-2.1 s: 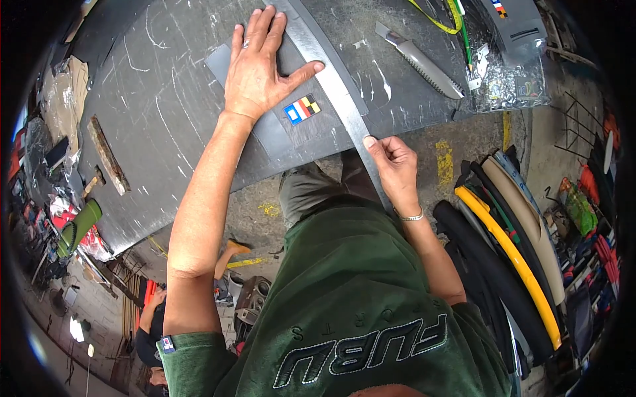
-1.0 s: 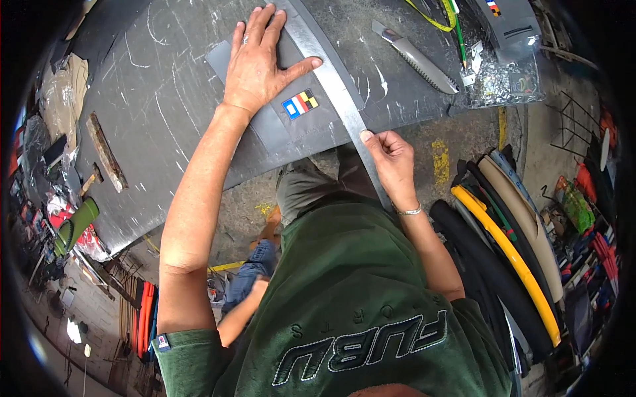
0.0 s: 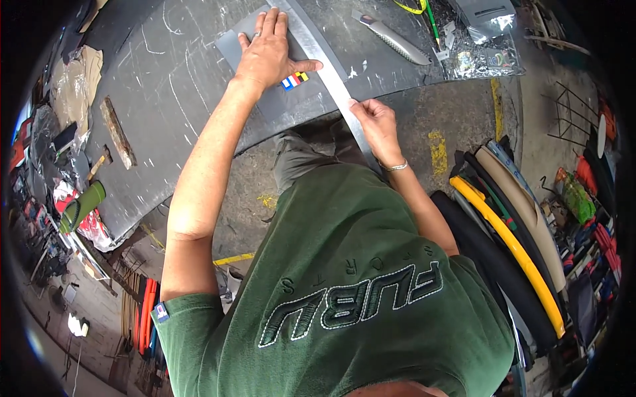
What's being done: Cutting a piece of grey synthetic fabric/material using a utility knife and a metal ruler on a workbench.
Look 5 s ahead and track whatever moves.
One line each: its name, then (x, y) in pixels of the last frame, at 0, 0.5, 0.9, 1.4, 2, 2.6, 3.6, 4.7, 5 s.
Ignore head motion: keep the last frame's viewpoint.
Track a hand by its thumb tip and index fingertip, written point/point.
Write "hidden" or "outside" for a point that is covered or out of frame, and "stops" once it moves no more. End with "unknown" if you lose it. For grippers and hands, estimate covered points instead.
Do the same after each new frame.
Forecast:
grey utility knife: (396, 41) (396, 41) (396, 41) (396, 41) (396, 41) (396, 41) (389, 34) (313, 32) (314, 32)
left hand: (324, 71)/(284, 12) (324, 71)/(284, 12) (324, 70)/(285, 12) (321, 74)/(287, 8) (324, 70)/(287, 12) (320, 66)/(284, 13) (324, 64)/(291, 10) (328, 54)/(298, 5) (320, 65)/(294, 15)
right hand: (352, 103)/(357, 114) (353, 102)/(356, 114) (353, 103)/(356, 114) (352, 103)/(354, 113) (359, 108)/(366, 116) (437, 6)/(440, 12) (397, 51)/(407, 31) (327, 39)/(317, 12) (326, 37)/(316, 12)

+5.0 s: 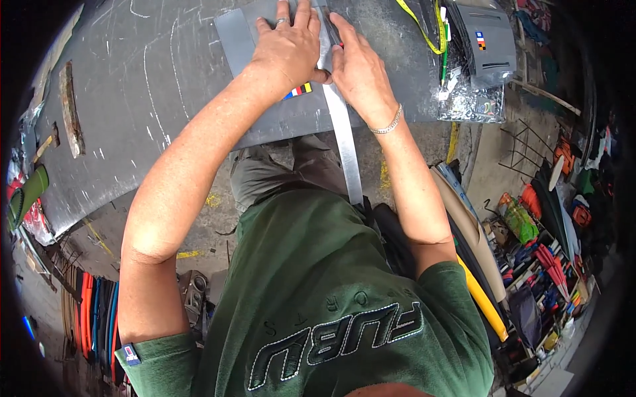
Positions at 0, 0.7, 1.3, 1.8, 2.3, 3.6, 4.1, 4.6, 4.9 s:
grey utility knife: (335, 40) (334, 33) (336, 42) (344, 83) (357, 110) (345, 51) (342, 54) stops
left hand: (321, 75)/(312, 13) (321, 69)/(317, 13) (335, 73)/(325, 8) unknown
right hand: (342, 48)/(340, 18) (347, 44)/(344, 15) (349, 59)/(349, 27) (356, 96)/(353, 61) (362, 124)/(365, 88) outside/(323, 3) outside stops

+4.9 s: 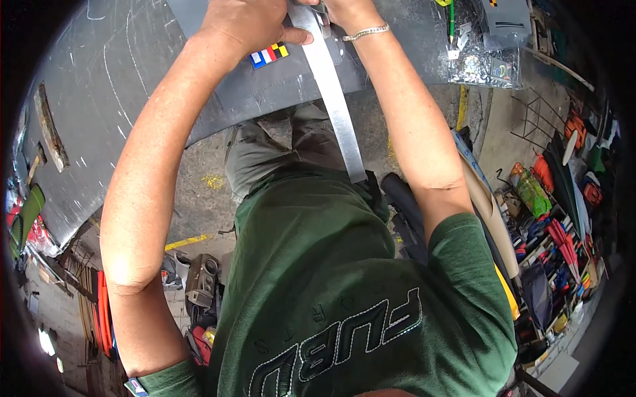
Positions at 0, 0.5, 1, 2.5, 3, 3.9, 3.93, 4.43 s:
long metal ruler: (318, 59) (320, 59) (321, 61) (309, 25) (315, 18) (422, 10) (423, 7) (380, 6)
grey utility knife: (322, 14) (325, 21) (323, 24) (439, 99) (383, 106) (442, 133) (445, 127) (415, 142)
grey fabric piece with flag patch: (254, 30) (254, 30) (254, 30) (254, 30) (251, 25) (340, 11) stops
left hand: (305, 32)/(281, 3) (307, 33)/(281, 2) (308, 37)/(272, 9) (278, 2)/outside outside (251, 51)/(224, 23) (261, 49)/(227, 20) unknown
right hand: outside outside outside (451, 123)/(438, 105) (358, 103)/(377, 108) (428, 112)/(419, 107) (427, 108)/(418, 106) (398, 123)/(395, 124)

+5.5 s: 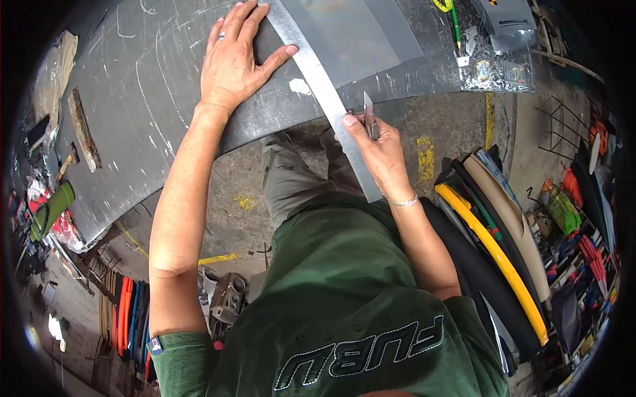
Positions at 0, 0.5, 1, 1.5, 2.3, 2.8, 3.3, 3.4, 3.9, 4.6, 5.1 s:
long metal ruler: (313, 71) (310, 67) (315, 73) (316, 75) (315, 73) (315, 74) (316, 76) (315, 76) (316, 76) (319, 80) (319, 83)

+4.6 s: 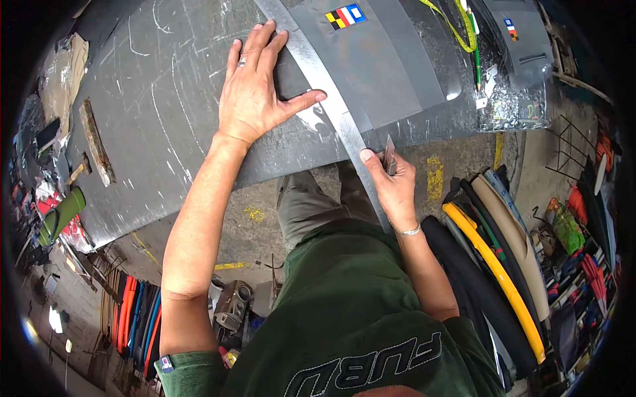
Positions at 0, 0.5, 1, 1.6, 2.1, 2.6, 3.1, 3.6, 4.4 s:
long metal ruler: (338, 112) (338, 114) (338, 112) (339, 111) (340, 112) (338, 112) (336, 101) (332, 96) (330, 95)
grey utility knife: (391, 159) (391, 161) (391, 161) (389, 152) (389, 151) (387, 151) (381, 133) (377, 126) (377, 126)
right hand: (367, 152)/(372, 166) (367, 154)/(368, 162) (367, 154)/(371, 166) (365, 149)/(369, 159) (366, 150)/(367, 154) (365, 149)/(367, 155) (362, 136)/(364, 146) (360, 131)/(361, 135) (359, 128)/(358, 130)

